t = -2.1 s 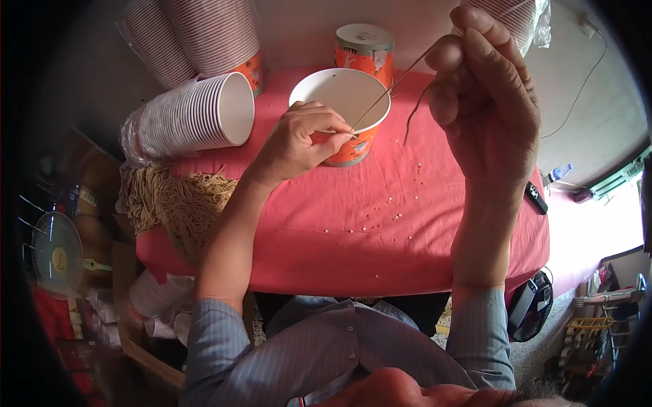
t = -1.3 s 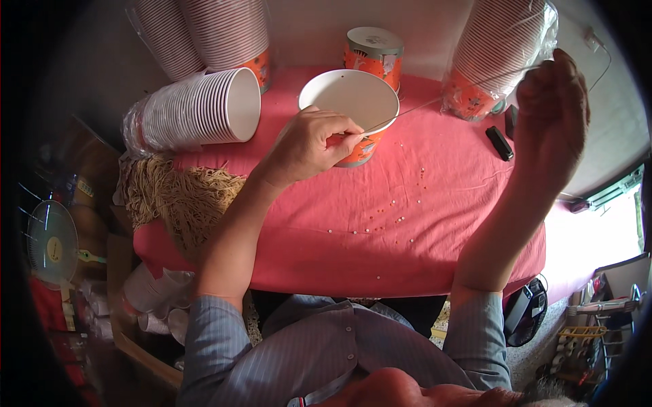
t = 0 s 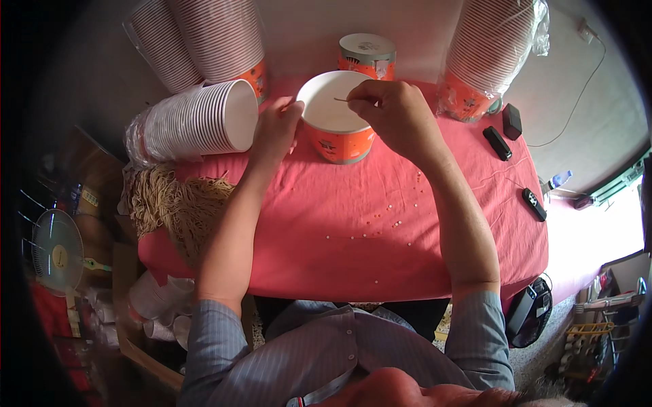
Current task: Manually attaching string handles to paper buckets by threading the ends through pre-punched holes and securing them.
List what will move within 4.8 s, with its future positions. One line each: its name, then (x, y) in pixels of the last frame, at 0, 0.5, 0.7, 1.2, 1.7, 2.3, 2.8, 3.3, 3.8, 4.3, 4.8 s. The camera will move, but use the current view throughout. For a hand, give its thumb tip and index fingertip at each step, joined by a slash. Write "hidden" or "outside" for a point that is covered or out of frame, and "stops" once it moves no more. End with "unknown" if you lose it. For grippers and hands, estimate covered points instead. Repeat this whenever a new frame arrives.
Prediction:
orange paper bucket: (338, 117) (369, 113) (369, 115) (374, 115) (376, 116) (378, 117) (383, 116) (380, 106) (370, 105) (348, 170) (352, 158)
tan string: (344, 101) (344, 106) (340, 110) (341, 112) (339, 112) (338, 111) (337, 103) (332, 112) (311, 100) (323, 154) (333, 143)
left hand: (301, 105)/(300, 104) (323, 122)/(322, 103) (324, 123)/(321, 101) (331, 128)/(325, 103) (331, 128)/(326, 103) (333, 128)/(329, 104) (337, 124)/(338, 106) (326, 114)/(333, 114) (289, 94)/(296, 92) (311, 106)/(316, 98) (330, 118)/(333, 116)
right hand: (356, 102)/(355, 97) (355, 110)/(357, 106) (352, 112)/(352, 111) (351, 114)/(352, 114) (349, 115)/(350, 116) (347, 111)/(350, 111) (344, 113)/(344, 111) (342, 115)/(343, 114) (349, 108)/(343, 98) (315, 131)/(310, 126) (336, 96)/(333, 104)

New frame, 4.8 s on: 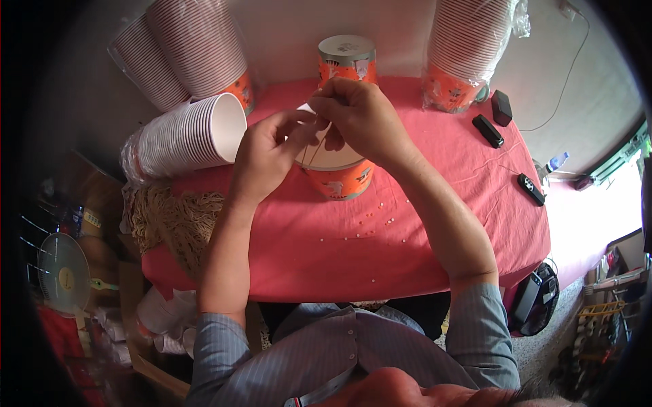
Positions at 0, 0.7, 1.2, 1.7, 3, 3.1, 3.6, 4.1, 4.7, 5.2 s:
orange paper bucket: (337, 161) (344, 169) (345, 161) (338, 164) (328, 154) (328, 155) (328, 151) (329, 150) (327, 149) (323, 149)
tan string: (317, 148) (309, 140) (316, 147) (314, 124) (292, 151) (291, 150) (297, 129) (307, 128) (303, 127) (301, 127)
left hand: (311, 124)/(315, 121) (307, 129)/(308, 138) (309, 134)/(315, 143) (309, 129)/(315, 135) (298, 127)/(304, 132) (297, 128)/(305, 132) (298, 131)/(311, 133) (300, 130)/(312, 133) (289, 128)/(304, 136) (286, 117)/(293, 125)
right hand: (315, 102)/(313, 109) (320, 131)/(295, 109) (343, 101)/(331, 89) (322, 148)/(323, 144) (308, 153)/(302, 150) (304, 147)/(294, 145) (306, 122)/(294, 120) (316, 131)/(309, 123) (319, 126)/(313, 121) (322, 127)/(318, 120)

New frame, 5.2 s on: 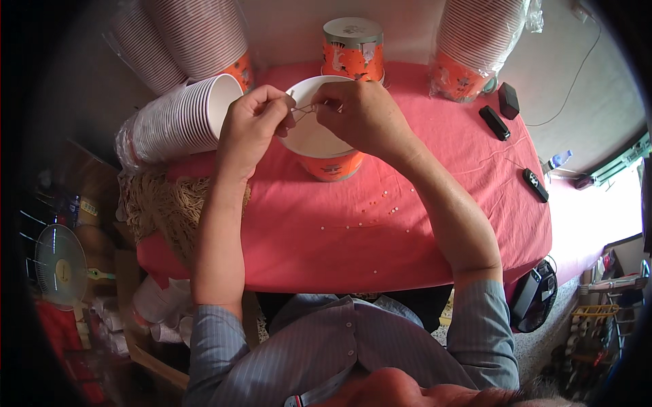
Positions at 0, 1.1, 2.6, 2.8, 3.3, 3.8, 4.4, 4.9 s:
orange paper bucket: (326, 132) (325, 143) (324, 142) (321, 143) (322, 143) (318, 144) (322, 139) (337, 132)
tan string: (304, 109) (312, 124) (316, 121) (316, 120) (316, 118) (311, 124) (312, 123) (317, 121)
left hand: (287, 98)/(295, 107) (304, 126)/(307, 127) (305, 130)/(306, 130) (306, 127)/(307, 123) (303, 121)/(307, 118) (305, 111)/(308, 109) (302, 103)/(302, 104) (290, 103)/(295, 93)
right hand: (325, 109)/(321, 101) (318, 112)/(315, 117) (326, 118)/(320, 108) (325, 119)/(319, 110) (323, 118)/(319, 111) (325, 123)/(319, 115) (330, 124)/(322, 111) (347, 91)/(331, 83)

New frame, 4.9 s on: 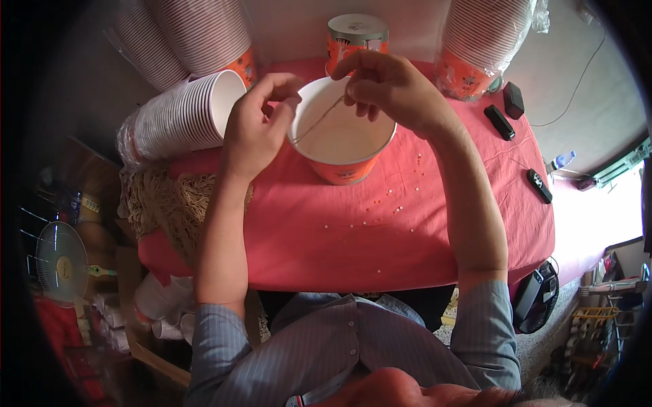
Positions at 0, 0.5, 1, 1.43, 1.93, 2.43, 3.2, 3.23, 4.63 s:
orange paper bucket: (342, 130) (340, 139) (352, 120) (353, 133) (364, 133) (372, 134) (373, 129) (375, 129) (322, 93)
tan string: (322, 118) (329, 105) (346, 89) (318, 98) (327, 106) (327, 107) (329, 118) (329, 118) (305, 102)
left hand: (295, 100)/(300, 90) (318, 110)/(318, 104) (302, 102)/(305, 102) (309, 101)/(316, 99) (317, 112)/(325, 109) (323, 114)/(329, 112) (331, 123)/(337, 107) (331, 126)/(337, 110) (296, 102)/(294, 97)
right hand: (352, 88)/(337, 80) (343, 99)/(331, 89) (405, 64)/(400, 55) (331, 107)/(326, 110) (333, 94)/(330, 95) (333, 97)/(328, 98) (341, 115)/(342, 112) (341, 116)/(342, 112) (375, 111)/(364, 92)

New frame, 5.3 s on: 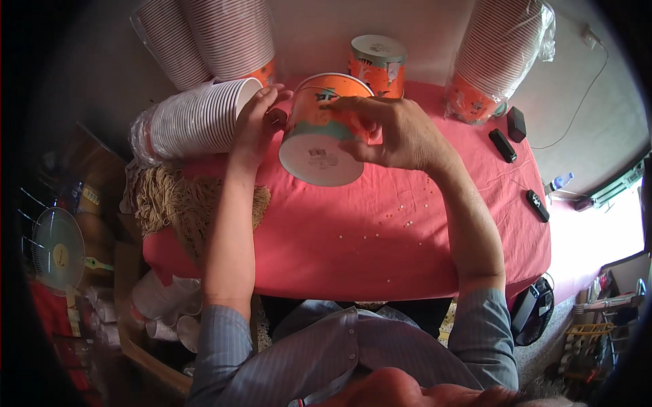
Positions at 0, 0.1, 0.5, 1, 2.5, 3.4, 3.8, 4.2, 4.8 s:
orange paper bucket: (326, 130) (324, 115) (391, 40) (379, 54) (375, 66) (368, 72) (364, 72) (367, 71) (374, 64)
left hand: (273, 90)/(282, 89) (275, 92)/(280, 92) (317, 124)/(314, 123) (318, 126)/(315, 124) (318, 130)/(317, 127) (321, 131)/(318, 130) (320, 123)/(317, 123) (197, 99)/(196, 86) (233, 120)/(230, 98)
right hand: (350, 143)/(339, 103) (365, 113)/(358, 83) (438, 29)/(424, 41) (417, 32)/(410, 44) (409, 39)/(404, 51) (360, 60)/(365, 45) (359, 60)/(362, 45) (360, 56)/(363, 42) (240, 134)/(247, 135)

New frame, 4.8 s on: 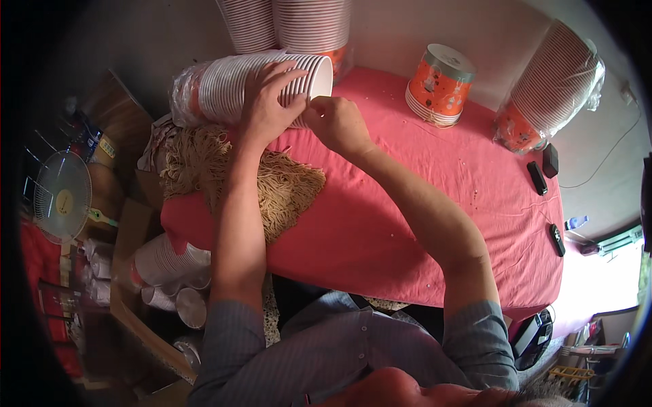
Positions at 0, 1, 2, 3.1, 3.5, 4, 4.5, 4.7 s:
orange paper bucket: (321, 83) (424, 145) (473, 157) stops
tan string: hidden hidden hidden (479, 98) (462, 104) (488, 102) (475, 103) (462, 105)
left hand: (303, 95)/(305, 72) (270, 151)/(273, 144) (276, 152)/(277, 149) (477, 132)/(478, 123) (474, 134)/(474, 126) (472, 100)/(467, 97) (462, 108)/(465, 98) (459, 108)/(463, 99)
right hand: (307, 110)/(312, 114) (467, 155)/(458, 155) (464, 152)/(459, 154) (495, 102)/(473, 104) (482, 104)/(463, 104) (504, 101)/(498, 94) (495, 102)/(487, 96) (475, 112)/(463, 106)

